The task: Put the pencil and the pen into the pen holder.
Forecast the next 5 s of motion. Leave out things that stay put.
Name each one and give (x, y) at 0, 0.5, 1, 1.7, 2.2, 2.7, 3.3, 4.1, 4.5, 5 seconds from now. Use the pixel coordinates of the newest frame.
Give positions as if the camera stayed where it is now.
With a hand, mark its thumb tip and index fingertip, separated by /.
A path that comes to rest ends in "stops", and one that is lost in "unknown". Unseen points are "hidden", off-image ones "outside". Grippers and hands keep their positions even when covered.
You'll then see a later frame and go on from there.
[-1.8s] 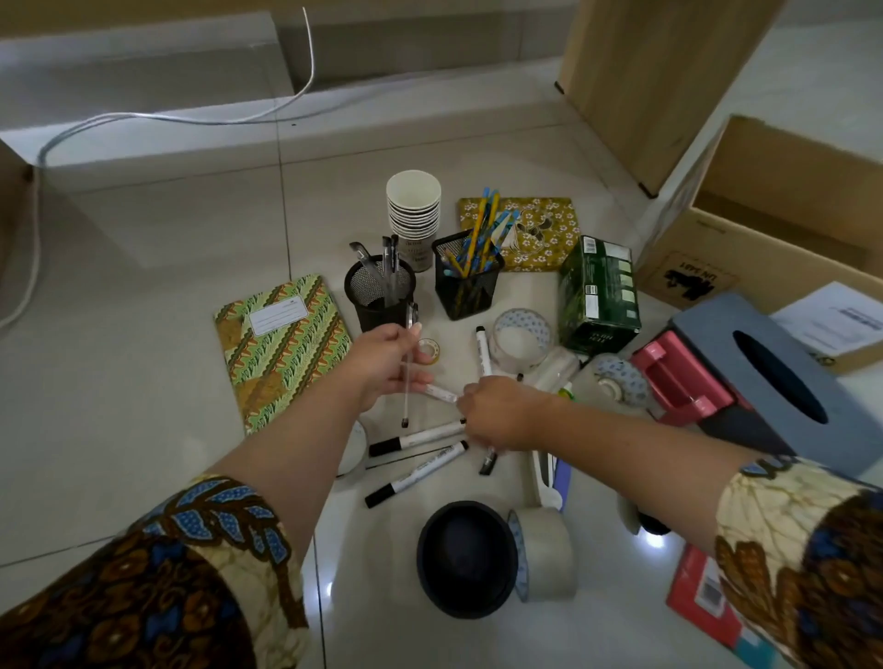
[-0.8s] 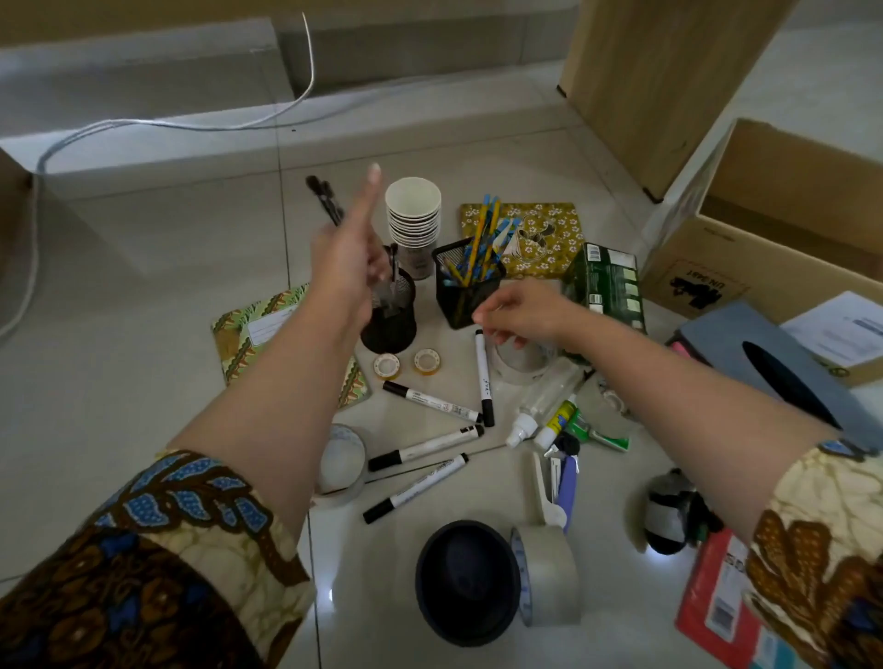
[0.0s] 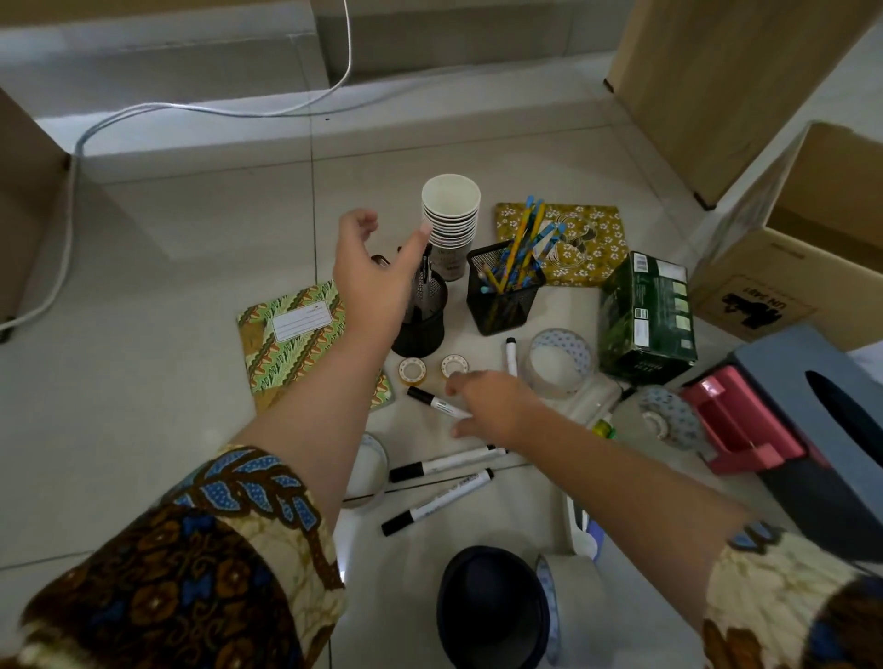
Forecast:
white marker with black cap: (441, 404) (491, 354) (485, 349) (510, 319) (524, 292) (465, 262) (399, 221) hidden hidden hidden
white marker with black cap: (512, 361) (512, 361) (499, 396) (490, 338) (484, 297) (449, 267) (410, 228) hidden hidden hidden
white marker with black cap: (447, 462) (447, 462) (456, 432) (456, 381) (443, 356) (428, 302) (415, 247) hidden hidden hidden
white marker with black cap: (437, 502) (437, 502) (437, 502) (437, 502) (437, 502) (437, 502) (437, 502) (437, 502) (458, 426) (391, 287)
left hand: (427, 224)/(383, 216) (457, 377)/(418, 396) (445, 435)/(432, 427) (441, 354)/(426, 363) (438, 294)/(427, 311) (421, 227)/(416, 265) (349, 258)/(367, 276) (461, 493)/(437, 460) (462, 427)/(458, 426) (375, 271)/(374, 268)
right hand: (452, 425)/(453, 388) (508, 370)/(513, 359) (484, 370)/(486, 376) (498, 337)/(488, 310) (508, 287)/(480, 285) (425, 276)/(435, 273) (373, 234)/(383, 235) (452, 276)/(431, 258) (504, 371)/(486, 356) (469, 357)/(451, 347)

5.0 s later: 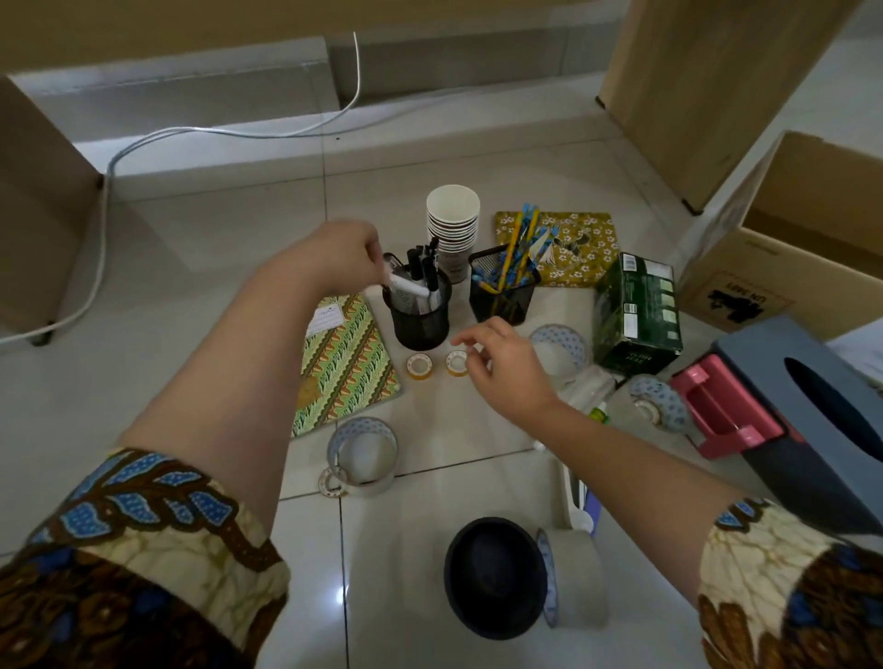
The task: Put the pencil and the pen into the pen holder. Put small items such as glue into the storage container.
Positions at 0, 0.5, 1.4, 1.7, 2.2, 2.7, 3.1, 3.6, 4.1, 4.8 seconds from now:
white marker with black cap: (400, 283) (411, 301) (402, 304) hidden hidden hidden hidden hidden hidden hidden
round black mesh storage container: (495, 577) (495, 577) (495, 577) (494, 569) (500, 420) (492, 414) (493, 417) (508, 416) (516, 421) (507, 422)
yellow glue stick with white cap: (597, 414) (597, 414) (597, 414) (597, 414) (584, 448) (566, 371) (507, 402) (529, 424) stops
left hand: (386, 269)/(384, 267) (399, 308)/(415, 294) (521, 419)/(479, 426) (487, 537)/(468, 511) (473, 411)/(469, 416) (465, 408)/(460, 417) (475, 397)/(464, 403) (493, 396)/(477, 394) (499, 403)/(484, 401) (488, 406)/(475, 407)
right hand: (471, 348)/(455, 340) (474, 335)/(459, 329) (487, 381)/(487, 374) (527, 383)/(528, 378) (597, 426)/(590, 429) (556, 369)/(554, 345) (508, 412)/(504, 386) (619, 412)/(639, 420) (624, 435)/(600, 412) (615, 436)/(586, 424)

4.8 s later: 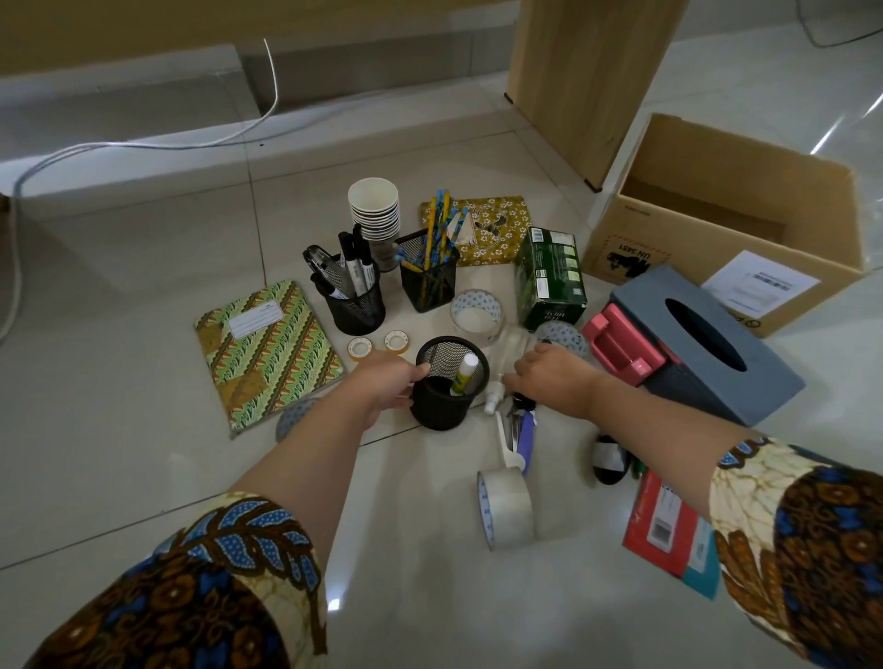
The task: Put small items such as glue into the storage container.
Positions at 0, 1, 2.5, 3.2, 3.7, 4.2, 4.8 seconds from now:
round black mesh storage container: (448, 382) (429, 382) (442, 373) (433, 377) (432, 378) (374, 370) (336, 365)
small green glue tube: (533, 383) (533, 383) (514, 381) (428, 354) (454, 355) stops
small green and white eraser: hidden (495, 371) (460, 337) stops
small orange tape roll: (396, 341) (396, 341) (396, 341) (396, 341) (396, 341) (385, 336) (370, 330)
left hand: (428, 368)/(418, 373) (402, 367)/(406, 372) (419, 360)/(420, 368) (417, 355)/(409, 356) (410, 361)/(412, 363) (346, 359)/(339, 360) (306, 357)/(300, 362)
right hand: (542, 381)/(518, 376) (496, 366)/(485, 357) (524, 378)/(505, 372) (438, 356)/(439, 343) (438, 328)/(447, 330) (413, 347)/(395, 337) (377, 349)/(373, 338)

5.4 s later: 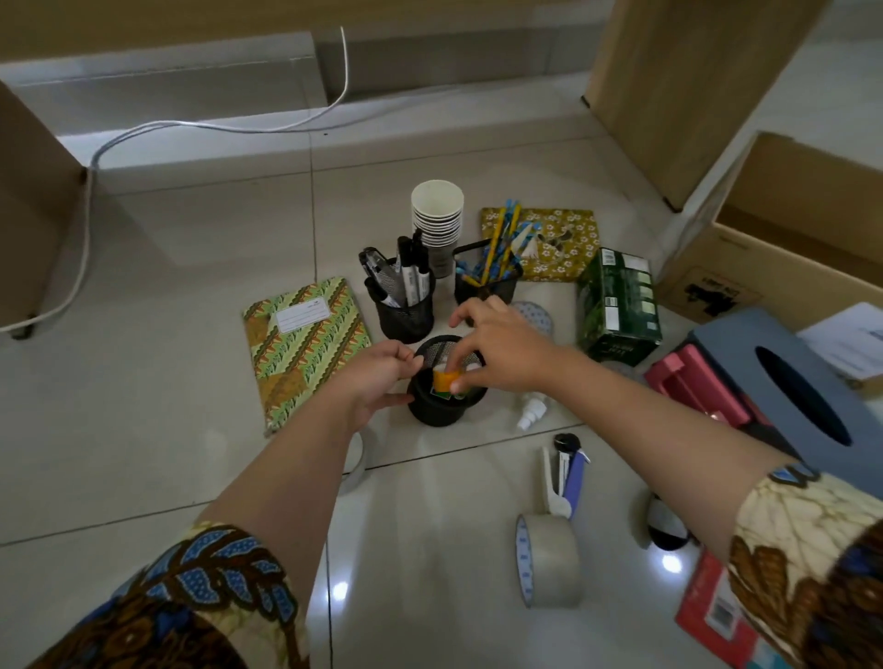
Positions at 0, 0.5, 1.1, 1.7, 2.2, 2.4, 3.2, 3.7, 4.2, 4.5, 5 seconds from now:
round black mesh storage container: (446, 383) (475, 387) (489, 397) (491, 397) (488, 399) (495, 404) (495, 402) (484, 397) (495, 407) (504, 409) (530, 391)
small orange tape roll: (444, 379) (504, 428) (504, 428) (504, 428) (504, 428) (504, 428) (504, 428) (504, 428) (504, 428) (504, 428) hidden
small orange tape roll: (451, 379) (526, 435) (526, 435) (526, 435) (526, 435) (526, 435) (526, 435) (526, 435) (526, 435) (526, 435) hidden
small orange tape roll: (618, 403) (618, 403) (584, 393) (528, 376) (507, 426) (507, 426) (507, 426) (507, 426) (507, 426) (507, 426) hidden
small black clip: (595, 385) (595, 385) (595, 385) (595, 385) (595, 385) (596, 383) (571, 343) hidden hidden hidden hidden
key with black head: (566, 444) (566, 444) (566, 444) (566, 444) (566, 444) (566, 444) (566, 444) (566, 444) (571, 413) (575, 390) (584, 344)
left hand: (419, 362)/(416, 365) (449, 372)/(447, 375) (463, 381)/(461, 383) (469, 377)/(465, 381) (465, 381)/(461, 384) (472, 384)/(471, 388) (472, 381)/(471, 384) (457, 380)/(459, 381) (466, 390)/(467, 394) (472, 396)/(476, 401) (507, 369)/(511, 367)
right hand: (446, 385)/(442, 369) (573, 344)/(613, 376) (620, 388)/(622, 387) (522, 371)/(519, 367) (577, 342)/(593, 353) (607, 386)/(583, 366) (572, 332)/(566, 326) (566, 390)/(576, 398) (578, 419)/(569, 410) (576, 430)/(566, 421) (568, 314)/(564, 319)

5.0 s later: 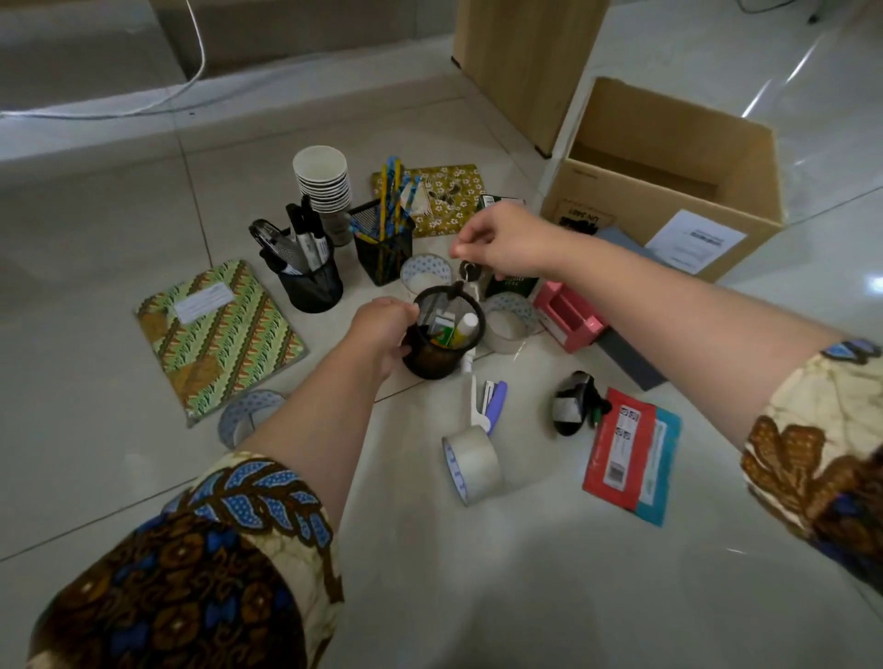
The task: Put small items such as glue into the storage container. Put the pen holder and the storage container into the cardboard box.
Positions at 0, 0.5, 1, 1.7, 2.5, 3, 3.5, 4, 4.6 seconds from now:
round black mesh storage container: (441, 332) (454, 326) (412, 315) (342, 334) (344, 321) stops
black and gray bundle: (575, 403) (575, 403) (494, 370) (410, 351) stops
open cardboard box: (665, 177) (665, 177) (665, 177) (665, 177) (680, 161) (633, 167) (616, 181) (581, 202) (576, 206)
left hand: (412, 311)/(415, 309) (422, 307)/(426, 304) (376, 299)/(383, 290) (306, 324)/(305, 336) (443, 148)/(442, 149) (508, 190)/(505, 192) (535, 214)/(525, 202) (508, 223)/(500, 242) (337, 191)/(271, 165)
right hand: (451, 249)/(450, 255) (551, 372)/(587, 367) (479, 353)/(491, 354) (420, 330)/(440, 313) (580, 184)/(599, 154) (546, 193)/(561, 212) (546, 218)/(567, 241) (540, 231)/(557, 271) (378, 240)/(359, 166)

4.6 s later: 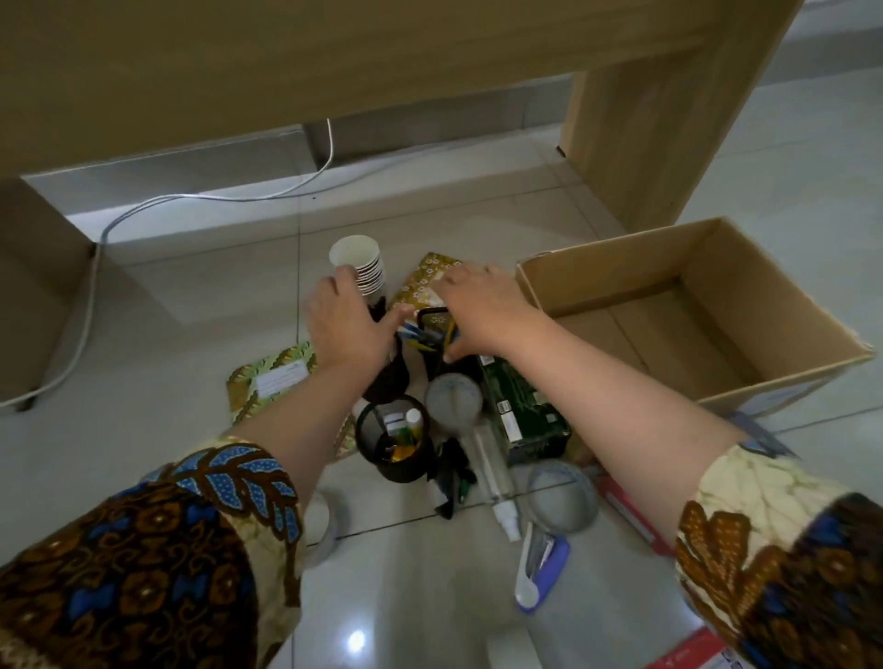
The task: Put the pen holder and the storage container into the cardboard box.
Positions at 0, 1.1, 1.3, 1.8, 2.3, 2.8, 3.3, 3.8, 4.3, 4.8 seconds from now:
round black mesh pen holder: (385, 370) (391, 362) (395, 360) (432, 295) (508, 210) (675, 223) (614, 328) (602, 318) stops
square mesh holder with pencils: (444, 342) (605, 275) (577, 330) (561, 329) (569, 321) stops
round black mesh storage container: (395, 439) (395, 439) (395, 439) (395, 439) (395, 439) (395, 439) (395, 439) (395, 439) (395, 439) (393, 409)
left hand: (406, 303)/(350, 275) (410, 373)/(368, 315) (414, 366)/(377, 318) (453, 305)/(416, 251) (536, 224)/(488, 160) (704, 241)/(677, 158) (591, 246)/(558, 213) (549, 230)/(527, 232) (401, 272)/(400, 277) (337, 301)/(345, 316)
right hand: (441, 354)/(434, 276) (606, 283)/(635, 240) (586, 336)/(580, 294) (556, 317)/(530, 277) (566, 323)/(548, 241) (690, 178)/(673, 196) (637, 296)/(641, 311) (635, 281)/(633, 299) (463, 276)/(463, 273) (399, 431)/(382, 357)

